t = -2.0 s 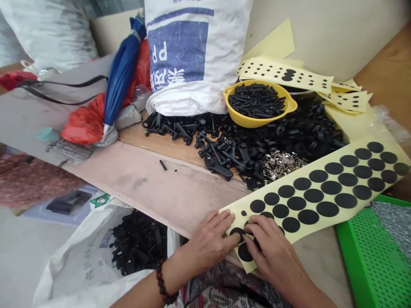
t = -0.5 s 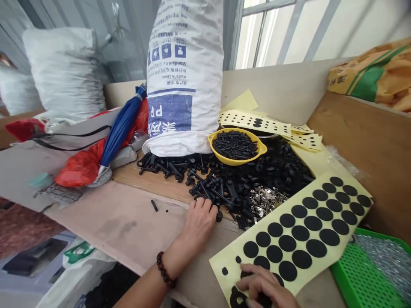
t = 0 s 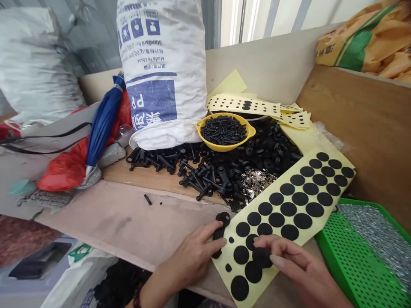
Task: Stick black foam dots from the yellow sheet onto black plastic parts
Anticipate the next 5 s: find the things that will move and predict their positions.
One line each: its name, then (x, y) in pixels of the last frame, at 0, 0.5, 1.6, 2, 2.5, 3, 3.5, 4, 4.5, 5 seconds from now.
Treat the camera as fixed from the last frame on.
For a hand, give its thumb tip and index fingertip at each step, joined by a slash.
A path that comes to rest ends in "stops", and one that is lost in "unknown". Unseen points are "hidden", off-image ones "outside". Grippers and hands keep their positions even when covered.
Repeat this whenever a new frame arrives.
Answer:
black foam dot: (261, 257) (263, 253) (263, 257) (261, 256) (260, 257) (258, 257) (253, 253) (246, 255) (244, 293) hidden
black plastic arm part: (220, 231) (232, 235) (241, 260) (239, 262) (240, 265) (241, 266) (246, 255) (241, 255) (239, 293) hidden
left hand: (212, 249)/(230, 247) (220, 225)/(220, 214) (243, 246)/(262, 256) (247, 247)/(263, 262) (250, 253)/(264, 262) (252, 255)/(262, 255) (252, 256)/(257, 253) (249, 255)/(247, 250) (229, 290)/(237, 281) (226, 287)/(231, 280)
right hand: (270, 252)/(277, 265) (273, 250)/(280, 262) (271, 252)/(281, 268) (268, 253)/(278, 268) (268, 254)/(276, 270) (265, 255)/(273, 268) (262, 253)/(270, 267) (263, 254)/(258, 257) (248, 275)/(239, 270) (252, 259)/(248, 257)

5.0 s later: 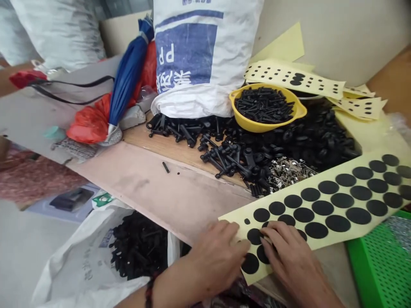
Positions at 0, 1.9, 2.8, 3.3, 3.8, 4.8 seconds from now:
black foam dot: (255, 236) (294, 237) (281, 238) (276, 237) (274, 237) (270, 233)
black plastic arm part: hidden (257, 193) (263, 230) (262, 232) stops
left hand: (236, 255)/(241, 250) (262, 199)/(255, 200) (266, 243)/(270, 223) (258, 242)/(268, 224) (261, 240)/(266, 224) (266, 237)/(267, 233)
right hand: (266, 238)/(260, 236) (309, 237)/(310, 252) (293, 237)/(297, 251) (289, 235)/(295, 249) (285, 236)/(290, 249) (283, 237)/(283, 248)

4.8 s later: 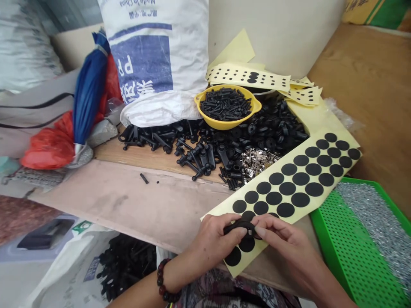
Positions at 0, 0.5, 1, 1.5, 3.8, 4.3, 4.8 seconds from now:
black foam dot: (246, 226) (242, 226) (225, 227) hidden hidden hidden hidden
black plastic arm part: (237, 227) (233, 229) (218, 233) hidden hidden hidden hidden
black foam dot: (233, 256) (233, 256) (233, 256) (233, 259) hidden hidden (273, 227)
black plastic arm part: hidden hidden hidden hidden (217, 190) (224, 199) (231, 204)
black plastic arm part: hidden hidden hidden hidden (207, 178) (216, 186) (213, 188)
left hand: (242, 230)/(245, 226) (241, 232)/(246, 228) (222, 236)/(226, 222) (198, 272)/(204, 259) (213, 195)/(215, 181) (216, 202)/(222, 193) (228, 212)/(237, 195)
right hand: (255, 227)/(259, 237) (261, 223)/(251, 224) (245, 237)/(235, 222) (244, 254)/(235, 254) unknown

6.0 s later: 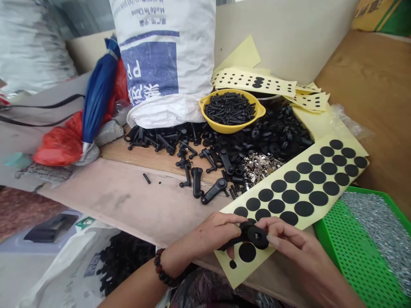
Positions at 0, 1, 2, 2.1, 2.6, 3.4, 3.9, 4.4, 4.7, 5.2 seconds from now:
black foam dot: (258, 237) (255, 238) (248, 235) (245, 232) (238, 231) (229, 242) (230, 243) (232, 254) (231, 259) hidden
black plastic arm part: (239, 235) (239, 238) (241, 234) (240, 232) (234, 233) (218, 263) (218, 262) (223, 254) (227, 258) hidden
left hand: (244, 232)/(259, 234) (245, 232)/(255, 233) (249, 239)/(247, 232) (256, 243)/(245, 233) (247, 235)/(238, 227) (232, 253)/(231, 235) (227, 258)/(232, 230) (232, 258)/(241, 253) (231, 253)/(243, 265) (148, 244)/(157, 240)
right hand: (267, 234)/(274, 248) (262, 236)/(269, 248) (259, 239)/(262, 249) (258, 240)/(262, 252) (268, 234)/(256, 220) (238, 245)/(225, 226) (249, 241)/(242, 234) (241, 251)/(233, 247) (234, 247)/(222, 229) (259, 256)/(253, 249)

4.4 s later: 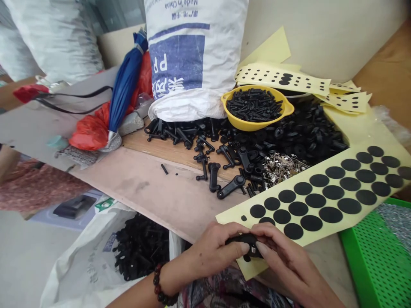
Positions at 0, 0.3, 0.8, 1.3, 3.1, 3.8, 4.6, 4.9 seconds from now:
black foam dot: (262, 248) (262, 248) (262, 248) (263, 254) (286, 231) (278, 234) (273, 235) (272, 234)
black plastic arm part: (231, 187) (231, 187) (231, 187) (231, 187) (243, 206) (256, 232) (253, 237) (256, 235)
left hand: (250, 248)/(260, 245) (250, 244)/(261, 257) (168, 225)/(175, 223) (261, 270)/(256, 265) (247, 200)/(246, 187) (267, 233)/(273, 229) (259, 228)/(272, 228) (263, 228)/(272, 228)
right hand: (260, 242)/(250, 238) (252, 239)/(239, 222) (275, 252)/(268, 245) (274, 257)/(268, 252) (297, 230)/(300, 244) (292, 231)/(296, 248) (284, 232)/(289, 247) (282, 231)/(288, 246)

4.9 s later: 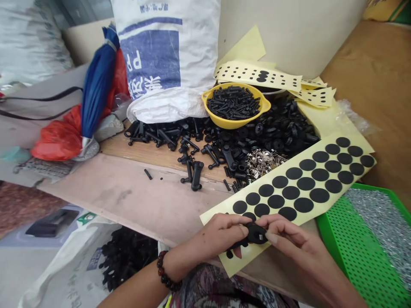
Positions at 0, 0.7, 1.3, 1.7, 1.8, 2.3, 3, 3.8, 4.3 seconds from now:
black foam dot: (258, 234) (252, 231) (244, 232) hidden hidden hidden hidden hidden hidden
black plastic arm part: (243, 237) (242, 229) (234, 233) hidden hidden hidden hidden hidden hidden
black plastic arm part: (196, 175) (196, 175) (196, 175) (196, 175) (196, 175) (196, 175) (196, 175) (194, 166) (215, 192)
left hand: (248, 229)/(257, 227) (253, 232)/(251, 225) (246, 238)/(249, 228) (163, 244)/(167, 232) (175, 242)/(183, 230) (241, 232)/(242, 227) (241, 232)/(243, 223) (200, 181)/(198, 173) (202, 197)/(211, 191)
right hand: (265, 232)/(272, 245) (263, 233)/(264, 243) (254, 230)/(239, 222) (253, 234)/(243, 232) (260, 223)/(252, 221) (258, 222)/(252, 221) (255, 219)/(253, 223) unknown

